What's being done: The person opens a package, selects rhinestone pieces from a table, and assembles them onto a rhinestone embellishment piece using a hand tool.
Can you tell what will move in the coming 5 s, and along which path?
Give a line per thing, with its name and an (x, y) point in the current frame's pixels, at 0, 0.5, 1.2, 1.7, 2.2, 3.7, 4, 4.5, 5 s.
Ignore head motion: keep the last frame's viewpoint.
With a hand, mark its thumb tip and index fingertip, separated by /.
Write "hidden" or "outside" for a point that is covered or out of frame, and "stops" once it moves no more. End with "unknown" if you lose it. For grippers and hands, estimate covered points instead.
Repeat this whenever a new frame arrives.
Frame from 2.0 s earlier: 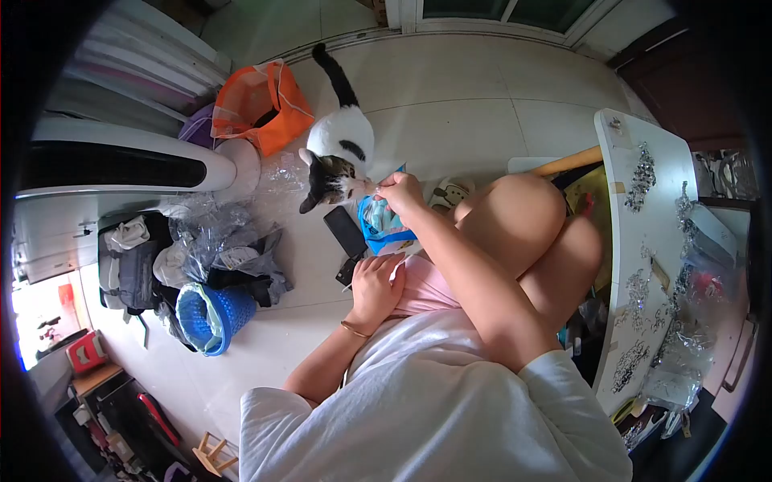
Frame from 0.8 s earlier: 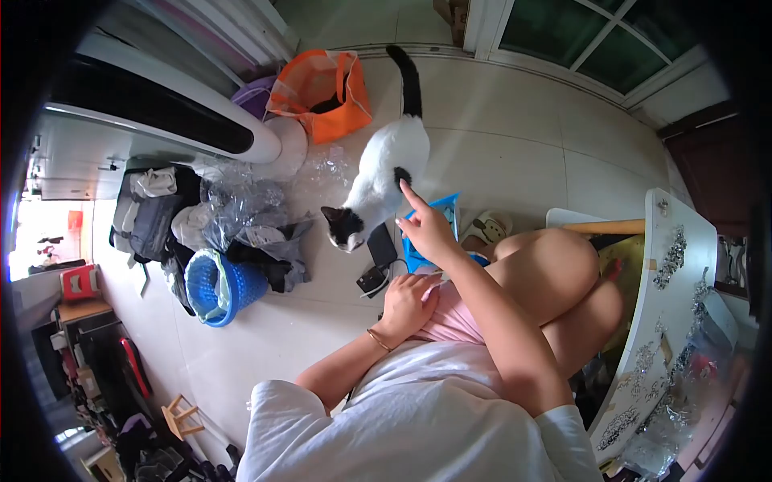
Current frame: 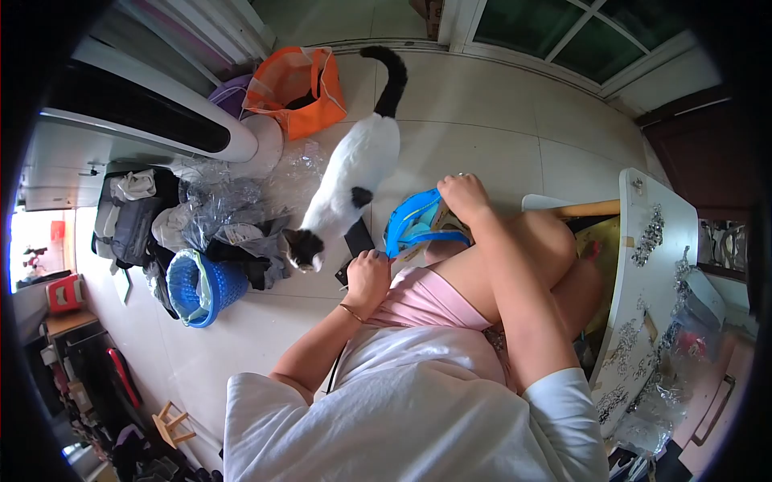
blue-trimmed plastic zip bag: (427, 225) (435, 217) (445, 213) (446, 211) (432, 208) (443, 203) stops
rhinestone embellishment piece: hidden (493, 338) (493, 338) (493, 338) (493, 338) (493, 338) (493, 338) (492, 344) (539, 349)
left hand: (392, 262)/(382, 265) (379, 250)/(378, 248) (449, 187)/(448, 187) (443, 182)/(439, 185) (386, 206)/(381, 207) (561, 233)/(548, 161) (577, 260)/(611, 253) (507, 356)/(515, 359) (551, 364)/(560, 358)
right hand: (448, 191)/(447, 191) (476, 179)/(473, 182) (458, 181)/(457, 185) (458, 179)/(456, 178) (461, 182)/(458, 178) (492, 210)/(489, 164) (543, 265)/(545, 246) (533, 401)/(539, 391) (557, 395)/(572, 380)

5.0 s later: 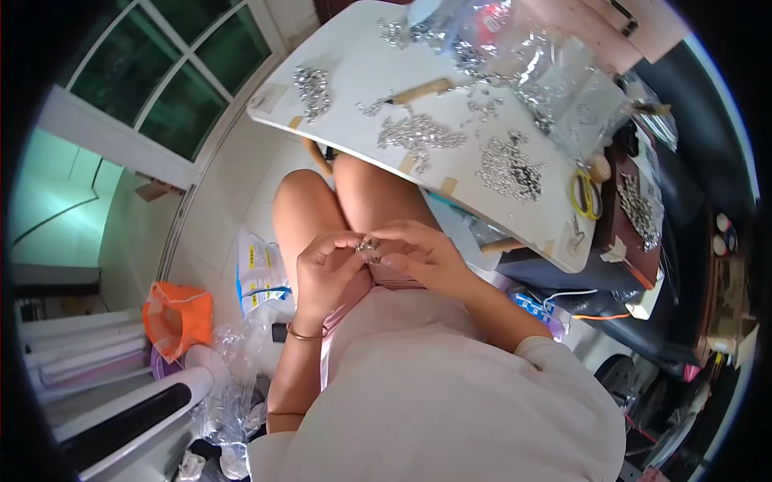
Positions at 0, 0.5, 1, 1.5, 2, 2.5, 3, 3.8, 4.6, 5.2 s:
rhinestone embellishment piece: (369, 251) (359, 251) (369, 253) (372, 257) (349, 268) (349, 263) (354, 268) (330, 271) (369, 264) (383, 268)
tape-wrapped flat hand tool: (419, 92) (419, 92) (419, 92) (419, 92) (408, 96) (416, 81) (392, 111) (406, 165) hidden hidden
left hand: (365, 252)/(359, 241) (350, 267)/(344, 237) (342, 268)/(353, 233) (361, 289)/(355, 232) (346, 281)/(339, 233) (346, 287)/(334, 222) (350, 295)/(339, 217) (347, 292)/(331, 229) (384, 272)/(386, 236) (400, 283)/(399, 247)
right hand: (388, 261)/(379, 237) (375, 246)/(371, 245) (382, 195)/(375, 196) (387, 217)/(383, 214) (428, 91)/(405, 85) (427, 84)/(414, 77) (371, 100)/(369, 128) (396, 162)/(392, 157) (632, 329)/(647, 316) (658, 311)/(671, 304)

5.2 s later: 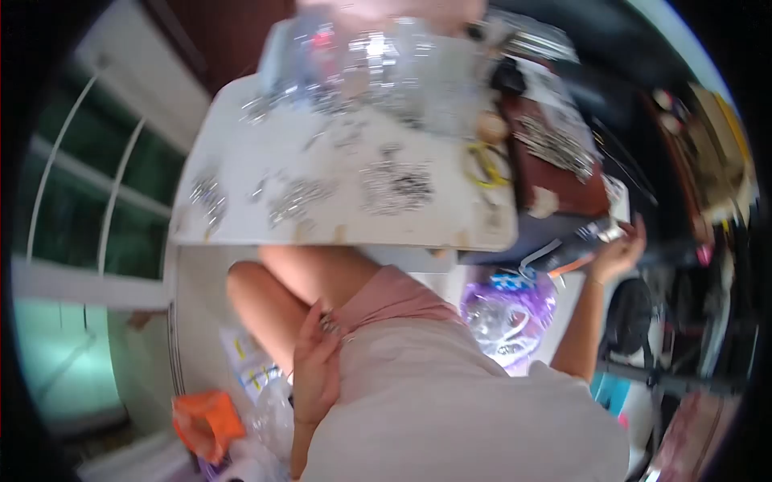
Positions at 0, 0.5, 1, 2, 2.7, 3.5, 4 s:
rhinestone embellishment piece: (328, 323) (301, 315) (277, 285) (265, 286) (249, 315) (245, 333) (243, 332)
tape-wrapped flat hand tool: hidden (306, 193) (273, 177) (267, 191) (250, 309) (251, 335) (250, 328)
left hand: (334, 334)/(324, 303) (302, 323)/(299, 297) (280, 305)/(272, 281) (264, 300)/(261, 276) (252, 322)/(236, 307) (255, 340)/(232, 337) (245, 339)/(229, 322)
right hand: (625, 232)/(636, 216) (308, 176)/(308, 198) (290, 196)/(267, 194) (290, 201)/(270, 203) (291, 311)/(248, 302) (296, 330)/(244, 322) (282, 332)/(244, 308)

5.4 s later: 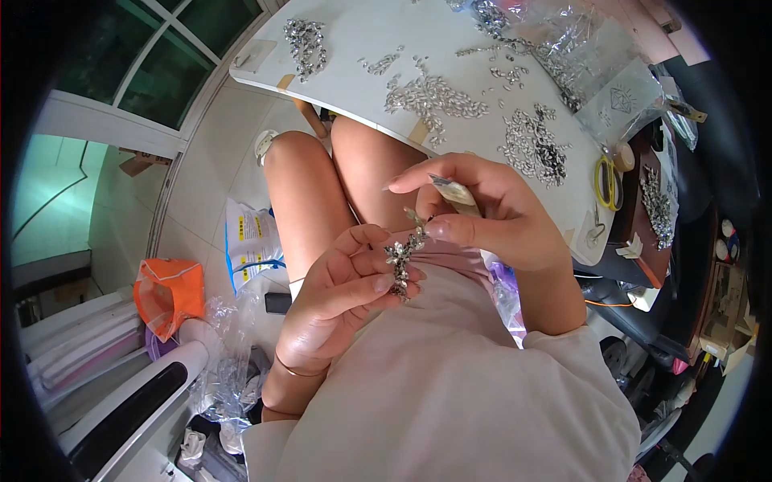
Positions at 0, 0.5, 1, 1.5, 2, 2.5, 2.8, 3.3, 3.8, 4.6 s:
rhinestone embellishment piece: (402, 253) (401, 246) (400, 247) (383, 240) (379, 240) (375, 241) (374, 241) (363, 236) stops
tape-wrapped flat hand tool: (455, 194) (458, 194) (460, 204) (476, 221) (398, 280) (397, 283) (397, 284) (395, 253) (382, 264) (384, 261)
left hand: (383, 275)/(391, 233) (382, 266)/(376, 232) (384, 270)/(366, 232) (363, 260)/(333, 228) (360, 266)/(319, 231) (358, 274)/(302, 241) (359, 277)/(294, 260) (343, 261)/(295, 245) (339, 260)/(295, 251) (345, 260)/(298, 258)
right hand: (438, 226)/(403, 187) (440, 219)/(409, 185) (438, 214)/(417, 178) (460, 227)/(454, 217) (396, 258)/(374, 273) (392, 260)/(371, 281) (388, 255)/(371, 279) (393, 259)/(379, 242) (384, 268)/(375, 242) (381, 264)/(375, 244)

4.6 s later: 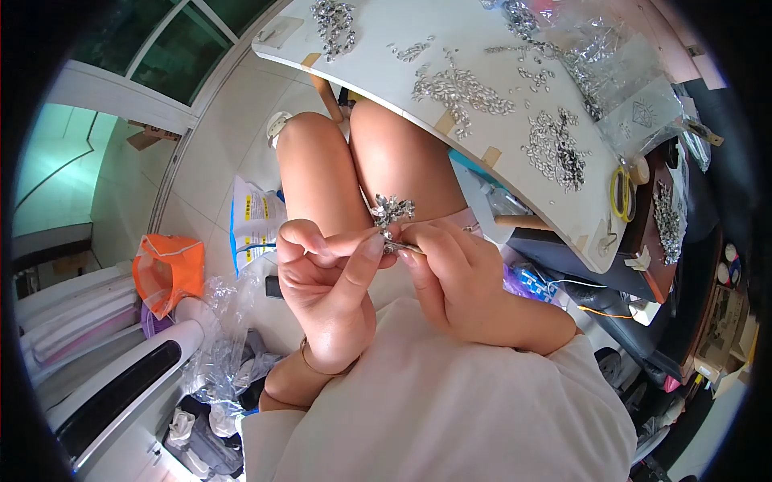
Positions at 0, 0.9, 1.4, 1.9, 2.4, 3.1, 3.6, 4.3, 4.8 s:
rhinestone embellishment piece: (390, 218) (406, 245) (407, 266) (404, 269) (402, 271) (400, 268) (399, 259) (409, 248) (402, 246)
tape-wrapped flat hand tool: (408, 248) (439, 243) (428, 255) (424, 258) (420, 262) (419, 260) (420, 255) (459, 258) (453, 273)
left hand: (369, 243)/(318, 238) (380, 246)/(350, 221) (394, 255)/(369, 231) (390, 260)/(364, 229) (386, 267)/(359, 232) (383, 266)/(349, 236) (378, 259)/(334, 235) (380, 250)/(343, 222) (371, 234)/(358, 219)
right hand: (403, 252)/(400, 230) (440, 259)/(460, 230) (437, 268)/(472, 246) (441, 269)/(468, 245) (442, 272)/(464, 249) (442, 267)/(458, 244) (435, 272)/(463, 245) (430, 280)/(452, 257) (434, 278)/(435, 254)

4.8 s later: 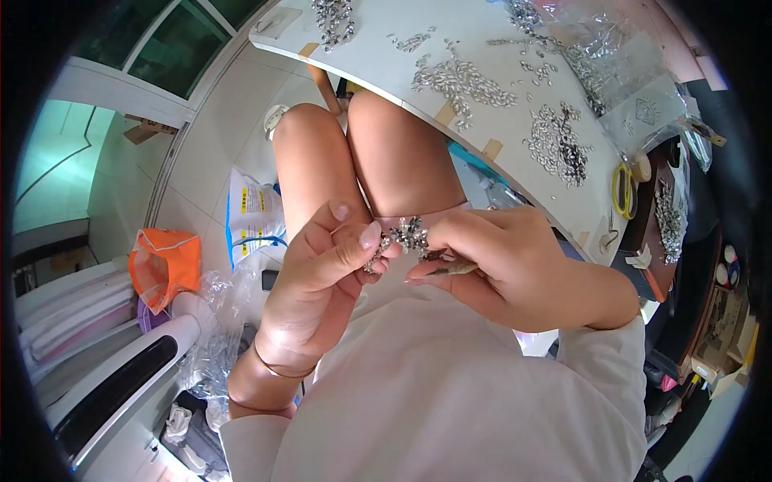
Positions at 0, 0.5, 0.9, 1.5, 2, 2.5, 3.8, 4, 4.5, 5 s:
rhinestone embellishment piece: (401, 239) (404, 231) (401, 237) (398, 246) (393, 253) (391, 262) (448, 233) (434, 224) (440, 232) (466, 225)
tape-wrapped flat hand tool: (454, 268) (427, 235) (409, 237) (404, 246) (399, 251) (399, 259) hidden hidden hidden hidden
left hand: (368, 226)/(354, 211) (374, 248)/(336, 207) (373, 258)/(327, 221) (369, 263)/(319, 232) (368, 265)/(312, 232) (377, 271)/(323, 232) (430, 229)/(435, 218) (408, 217)/(432, 208) (417, 227)/(435, 218) (450, 250)/(452, 214)
right hand: (433, 273)/(435, 248) (436, 243)/(454, 232) (438, 248)/(450, 234) (437, 255)/(435, 237) (424, 265)/(444, 250) (458, 255)/(454, 249) (678, 328)/(681, 325) (639, 330)/(662, 320) (632, 306)/(658, 296) (624, 256)/(620, 234)

